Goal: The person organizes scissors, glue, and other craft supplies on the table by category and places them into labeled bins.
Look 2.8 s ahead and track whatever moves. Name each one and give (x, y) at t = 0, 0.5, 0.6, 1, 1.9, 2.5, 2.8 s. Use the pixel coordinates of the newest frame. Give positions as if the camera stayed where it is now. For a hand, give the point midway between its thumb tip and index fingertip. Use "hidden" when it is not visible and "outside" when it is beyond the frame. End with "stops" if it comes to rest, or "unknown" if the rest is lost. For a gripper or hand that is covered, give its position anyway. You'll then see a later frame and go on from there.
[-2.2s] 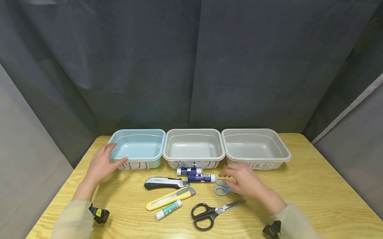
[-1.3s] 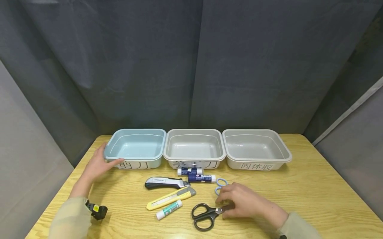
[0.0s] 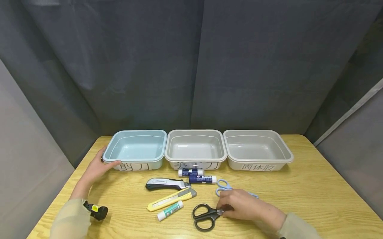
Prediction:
black-handled scissors: (214, 213) (214, 213) (213, 212) (212, 211) (203, 194) (193, 180) (186, 174)
right hand: (224, 210) (223, 209) (223, 208) (223, 207) (215, 189) (205, 175) (198, 171)

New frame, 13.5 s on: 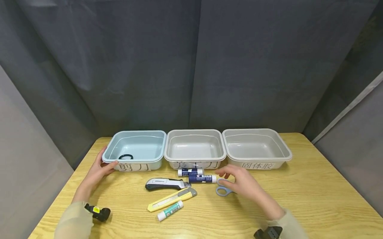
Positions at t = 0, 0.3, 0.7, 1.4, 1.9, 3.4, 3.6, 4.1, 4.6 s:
light blue scissors: (228, 191) (228, 191) (228, 191) (228, 191) (228, 191) (231, 188) (231, 188) (229, 185) (221, 185)
right hand: (222, 175) (228, 178) (234, 181) (243, 186) (244, 191) (242, 186) (241, 185) (240, 183) (232, 182)

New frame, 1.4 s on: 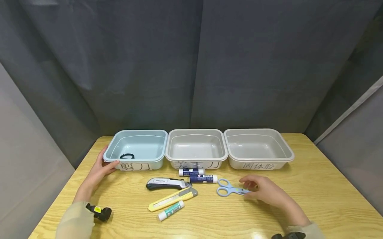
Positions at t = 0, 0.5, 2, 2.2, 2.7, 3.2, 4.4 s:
light blue scissors: (232, 190) (232, 190) (232, 189) (233, 188) (231, 186) (223, 185) (193, 183)
right hand: (245, 186) (245, 191) (243, 187) (243, 185) (242, 184) (234, 182) (205, 179)

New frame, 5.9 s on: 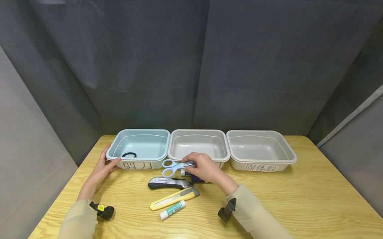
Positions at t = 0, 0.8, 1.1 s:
light blue scissors: (178, 166) (170, 154) (168, 152)
right hand: (188, 164) (180, 153) (179, 151)

